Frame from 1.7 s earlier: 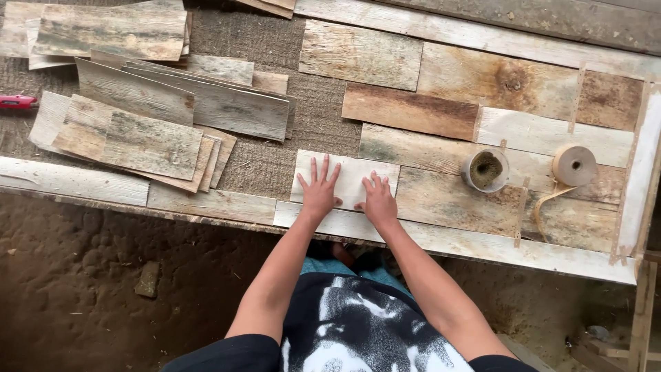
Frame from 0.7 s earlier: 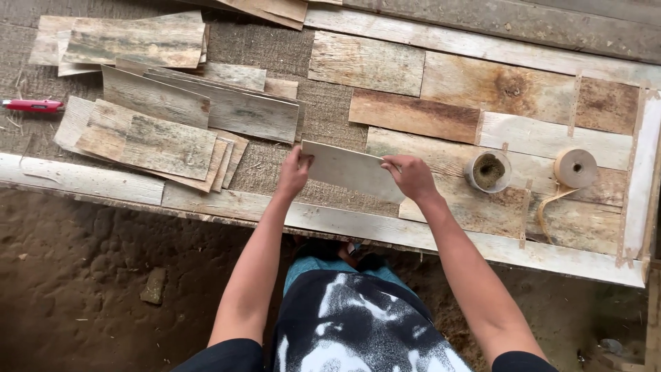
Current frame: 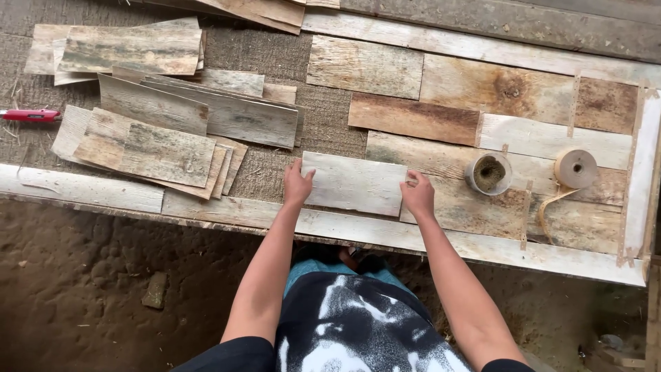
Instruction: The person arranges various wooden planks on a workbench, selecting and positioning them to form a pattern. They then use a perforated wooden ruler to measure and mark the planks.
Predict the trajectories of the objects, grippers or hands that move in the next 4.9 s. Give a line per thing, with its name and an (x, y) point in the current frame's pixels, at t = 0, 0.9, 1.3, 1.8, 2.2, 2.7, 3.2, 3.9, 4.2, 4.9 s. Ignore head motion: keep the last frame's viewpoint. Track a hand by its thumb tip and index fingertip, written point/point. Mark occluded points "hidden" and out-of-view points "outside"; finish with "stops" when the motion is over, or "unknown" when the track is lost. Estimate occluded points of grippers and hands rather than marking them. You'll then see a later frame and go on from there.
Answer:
left hand: (315, 172)/(303, 162) (310, 190)/(303, 175) (299, 176)/(308, 168) (309, 167)/(302, 157) (313, 188)/(301, 174) (315, 195)/(302, 174) (315, 198)/(303, 174) (321, 202)/(304, 173) stops
right hand: (400, 184)/(408, 172) (401, 200)/(403, 196) (415, 191)/(405, 184) (407, 179)/(411, 175) (402, 198)/(406, 195) (400, 200)/(402, 192) (398, 198)/(404, 183) (397, 197)/(405, 181) stops

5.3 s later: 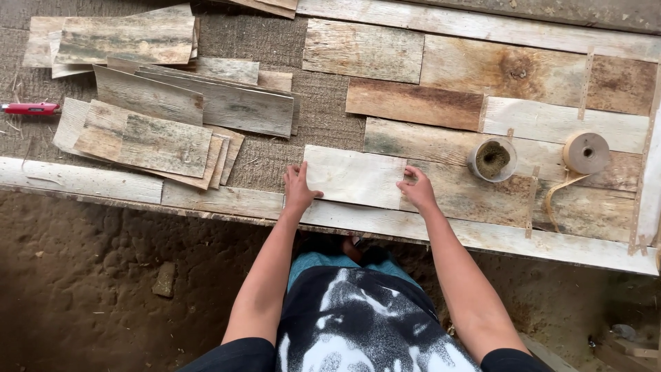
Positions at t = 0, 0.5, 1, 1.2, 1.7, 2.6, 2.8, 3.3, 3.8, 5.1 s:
plastic cup with sponge: (493, 159) (493, 159) (493, 159) (493, 159) (493, 159) (493, 159) (493, 159) (493, 159) (493, 159) (509, 161)
roll of brown paper tape: (586, 153) (586, 153) (586, 153) (586, 153) (586, 153) (586, 153) (586, 153) (586, 153) (586, 153) (607, 153)
left hand: (323, 196)/(305, 164) (323, 196)/(305, 165) (337, 198)/(329, 159) (337, 198)/(329, 158) (339, 200)/(331, 158) (341, 198)/(330, 154) (329, 197)/(329, 151) (329, 196)/(329, 152) (330, 196)/(330, 153) (468, 159)/(460, 149)
right hand: (395, 185)/(405, 168) (396, 184)/(405, 167) (361, 199)/(378, 164) (361, 197)/(378, 164) (360, 198)/(377, 164) (359, 195)/(374, 162) (359, 197)/(375, 163) (357, 198)/(375, 164) (359, 199)/(376, 166) (594, 189)/(599, 159)

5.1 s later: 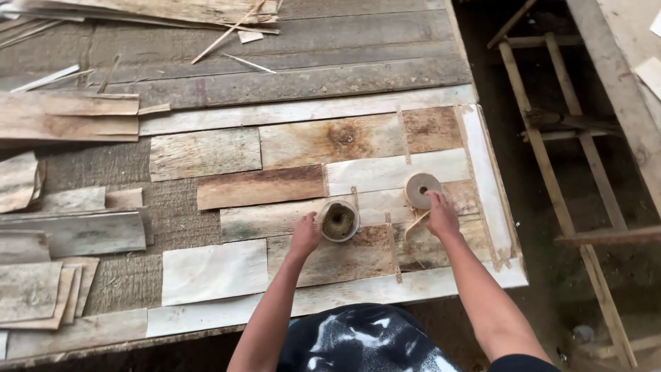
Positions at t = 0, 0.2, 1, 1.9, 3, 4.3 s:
plastic cup with sponge: (339, 220) (340, 221) (333, 234) (330, 239) stops
roll of brown paper tape: (422, 191) (423, 191) (418, 194) (405, 208) stops
left hand: (322, 222)/(317, 213) (323, 223)/(321, 215) (312, 232)/(314, 223) (312, 234)/(313, 224) (311, 231)/(311, 222) (283, 209)/(265, 201)
right hand: (432, 222)/(427, 195) (436, 218)/(424, 193) (413, 213)/(415, 198) (382, 233)/(382, 232) (397, 163)/(389, 171) (349, 222)/(356, 220)

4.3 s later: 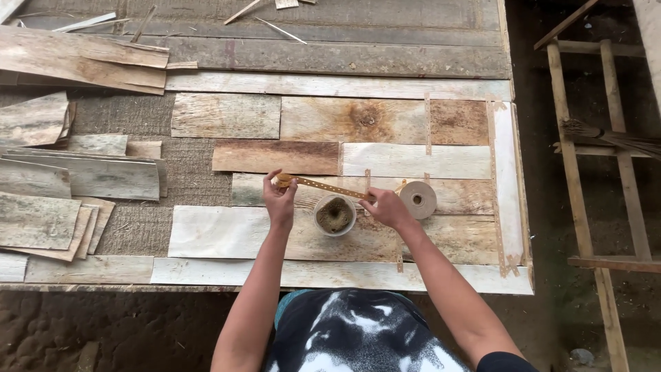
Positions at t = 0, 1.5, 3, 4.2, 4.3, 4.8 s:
perforated brown tape strip: (325, 187) (317, 189) (311, 191) (303, 188) (302, 188) (299, 184)
left hand: (295, 181)/(279, 170) (304, 182)/(287, 171) (294, 184)/(282, 174) (276, 179)/(261, 175) (275, 180)/(261, 176) (273, 171)/(258, 168)
right hand: (360, 204)/(367, 204) (369, 239)/(369, 217) (344, 208)/(341, 206) (346, 204)/(345, 201) (346, 203)/(345, 202) (342, 208)/(341, 204)

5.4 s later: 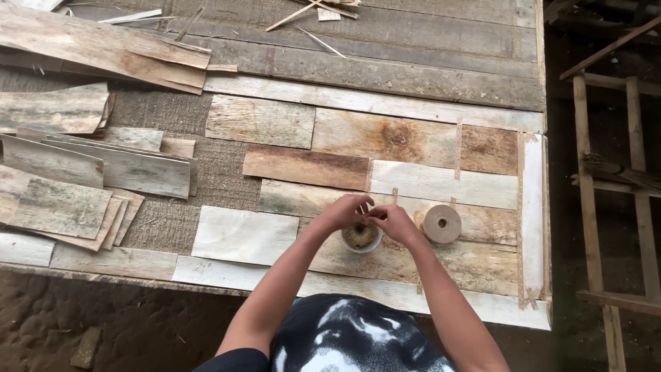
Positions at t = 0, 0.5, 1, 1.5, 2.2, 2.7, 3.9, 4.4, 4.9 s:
plastic cup with sponge: (360, 235) (360, 235) (360, 235) (360, 235) (360, 235) (357, 230) (308, 196) stops
perforated brown tape strip: (364, 212) hidden hidden hidden (334, 196) (319, 181) (297, 140) (311, 130) (311, 135)
left hand: (366, 222)/(373, 208) (365, 226)/(377, 206) (366, 222)/(379, 203) (368, 221)/(380, 203) (354, 185)/(349, 158) (324, 167)/(309, 147) (294, 146)/(294, 142) (312, 150)/(308, 146) (310, 154)/(307, 151)
right hand: (364, 221)/(364, 218) (368, 223)/(368, 219) (368, 221)/(372, 219) (370, 221)/(375, 218) (426, 175)/(436, 168) (367, 220)/(364, 216) (291, 127)/(294, 128) (312, 110)/(318, 112) (315, 113)/(317, 113)

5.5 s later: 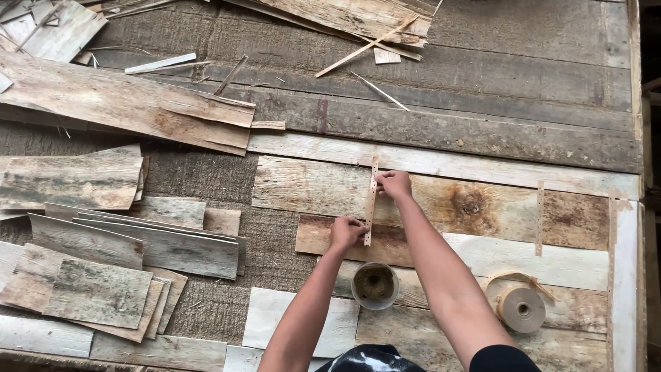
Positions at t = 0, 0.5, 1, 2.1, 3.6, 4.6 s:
perforated brown tape strip: (371, 202) (371, 199) (372, 199) (383, 241) (343, 265) (344, 260)
left hand: (368, 231)/(367, 227) (368, 231)/(365, 227) (367, 233)/(365, 228) (343, 255)/(346, 247) (360, 290)/(369, 284) (377, 315)/(377, 280)
right hand: (377, 180)/(377, 178) (377, 175)/(376, 173) (379, 173)/(379, 172) (417, 226)/(429, 222) (380, 293)/(381, 289) (384, 288)/(388, 288)

